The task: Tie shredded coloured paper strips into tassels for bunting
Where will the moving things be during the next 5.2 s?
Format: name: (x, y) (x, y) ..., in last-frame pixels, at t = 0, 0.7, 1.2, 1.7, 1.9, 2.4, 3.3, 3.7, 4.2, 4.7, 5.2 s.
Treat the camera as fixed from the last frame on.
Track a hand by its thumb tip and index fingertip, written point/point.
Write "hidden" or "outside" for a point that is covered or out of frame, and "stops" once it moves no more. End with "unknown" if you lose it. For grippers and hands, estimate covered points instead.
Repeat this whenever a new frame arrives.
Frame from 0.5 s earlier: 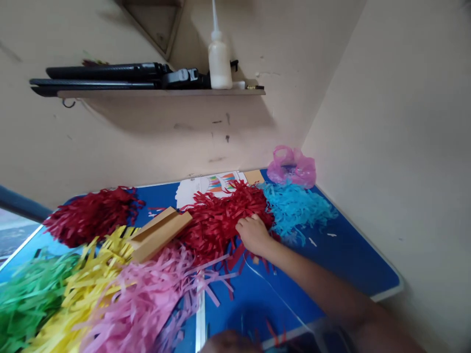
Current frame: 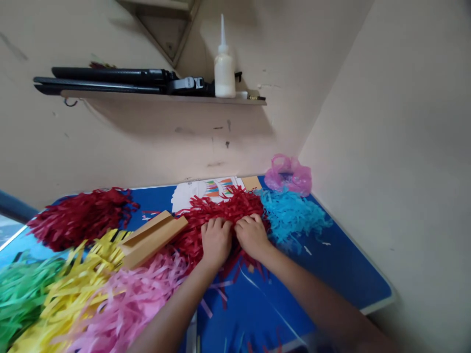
red fringed paper tassel: hidden (201, 199) (226, 261) (246, 288) (251, 280) (236, 305) (241, 297) (241, 296) (238, 301) (233, 295) (231, 295)
left hand: (230, 228)/(231, 225) (182, 189)/(183, 183) (215, 276)/(229, 258) (229, 306)/(244, 292) (239, 302)/(253, 288) (182, 339)/(197, 308) (216, 311)/(232, 298) (237, 335)/(245, 310) (227, 306)/(228, 313) (221, 302)/(224, 304) (214, 297)/(215, 292)
right hand: (237, 227)/(237, 231) (216, 244)/(223, 230) (227, 323)/(218, 303) (314, 280)/(319, 262) (266, 307)/(260, 287) (257, 321)/(248, 319) (253, 311)/(241, 310) (257, 321)/(245, 317) (252, 296)/(255, 304) (247, 289)/(247, 294) (245, 283)/(248, 288)

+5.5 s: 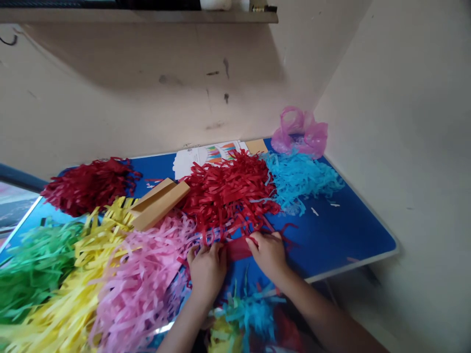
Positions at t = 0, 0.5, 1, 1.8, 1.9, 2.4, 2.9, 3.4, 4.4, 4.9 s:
red fringed paper tassel: (237, 248) (239, 244) (240, 244) (236, 240) (236, 240) (238, 239) (239, 237) (242, 243) (240, 238) (239, 240)
left hand: (222, 247)/(222, 248) (228, 252)/(237, 246) (234, 261)/(239, 249) (227, 248)/(229, 249) (227, 244)/(228, 248) (228, 239)/(225, 246) (235, 243)/(236, 241) (230, 251)/(233, 252) (235, 247)/(240, 247) (236, 244)/(238, 245)
right hand: (249, 238)/(252, 242) (248, 236)/(251, 239) (250, 249)/(246, 247) (245, 237)/(248, 239) (244, 235)/(248, 237) (244, 234)/(248, 234) (243, 238)/(244, 238) (251, 241)/(255, 243) (246, 240)/(247, 244) (242, 239)/(245, 239)

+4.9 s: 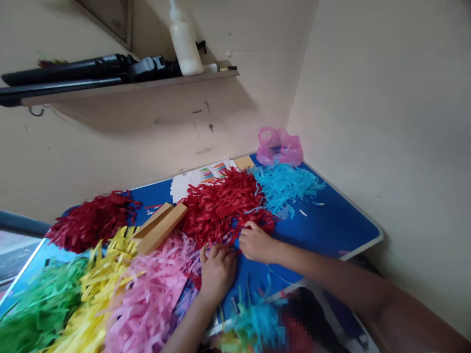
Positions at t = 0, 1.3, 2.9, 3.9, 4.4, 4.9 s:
red fringed paper tassel: (237, 249) (239, 254) (217, 281) (234, 277) (237, 287) (237, 293)
left hand: (234, 254)/(236, 254) (233, 261)/(240, 256) (208, 264)/(208, 265) (233, 277)/(237, 278) (242, 286)/(237, 277) (242, 288)/(241, 287)
right hand: (240, 247)/(243, 248) (245, 251)/(247, 253) (278, 218)/(275, 216) (242, 270)/(238, 272) (242, 282)/(242, 279) (244, 283)/(246, 281)

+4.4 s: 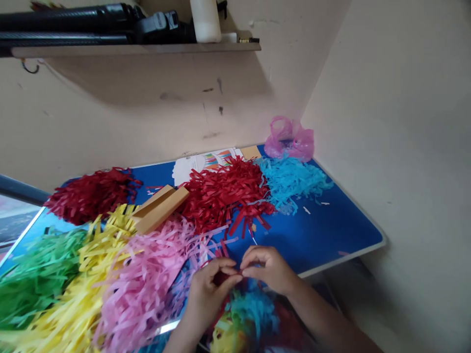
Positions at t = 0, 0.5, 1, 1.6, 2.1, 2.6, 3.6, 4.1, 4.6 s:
red fringed paper tassel: (235, 277) (235, 283) (233, 273) (229, 265) (229, 263) (229, 267) (223, 312) (234, 288) (239, 311)
thin white ribbon: (254, 239) (254, 239) (254, 239) (254, 239) (254, 239) (254, 239) (239, 275) (254, 263) (316, 247)
left hand: (240, 277)/(236, 267) (240, 279)/(239, 278) (232, 274)/(237, 275) (236, 274)/(239, 276) (235, 275)/(238, 279) (232, 279)/(232, 282) (232, 275)/(232, 268) (250, 289)/(252, 283) (220, 297)/(225, 287)
right hand: (241, 273)/(241, 270) (243, 274)/(245, 272) (244, 269)/(244, 268) (244, 270)/(244, 270) (244, 271)/(244, 271) (246, 264)/(246, 267) (243, 281)/(249, 284) (260, 268)/(261, 278) (307, 220)/(307, 211)

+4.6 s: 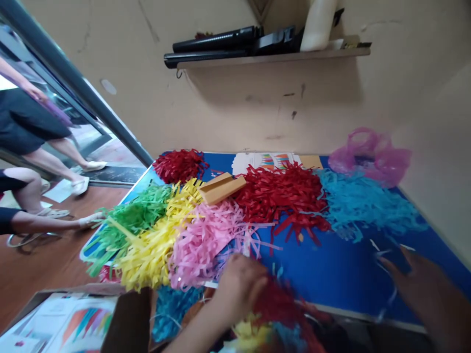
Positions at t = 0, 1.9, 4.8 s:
red fringed paper tassel: (276, 302) (287, 296) (287, 296)
pink fringed paper tassel: hidden (214, 227) (320, 231)
thin white ribbon: (389, 284) (384, 296) (384, 296)
left hand: (264, 279)/(268, 274) (213, 229)/(206, 238) (278, 240)/(288, 238)

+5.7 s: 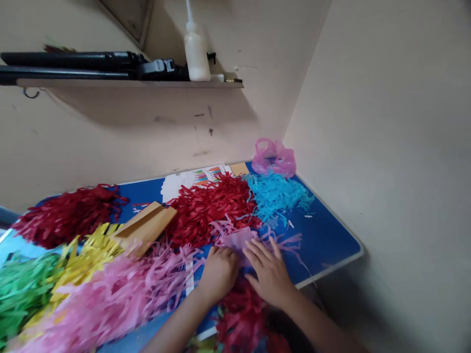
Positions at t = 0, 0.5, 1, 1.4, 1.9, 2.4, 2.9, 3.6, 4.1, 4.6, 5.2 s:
pink fringed paper tassel: (241, 242) (231, 243) (230, 259) (245, 260) (231, 262) (233, 262) (234, 260) (233, 255) (233, 253) (232, 250) (229, 250)
left hand: (235, 264)/(235, 267) (215, 275)/(225, 258) (211, 282)/(229, 268) (232, 272)/(245, 265) (191, 283)/(203, 264) (222, 262)/(222, 264) (223, 252)/(218, 259) (222, 269)/(228, 261) (221, 255)/(222, 260) (222, 251)/(222, 252) (222, 256)/(226, 256)
right hand: (255, 261)/(251, 248) (240, 264)/(231, 266) (240, 259)/(237, 238) (274, 271)/(270, 263) (242, 272)/(240, 280) (244, 256)/(245, 262) (244, 251)/(246, 256) (247, 258)/(240, 256) (244, 247)/(246, 254) (241, 244)/(245, 243) (238, 249)/(238, 254)

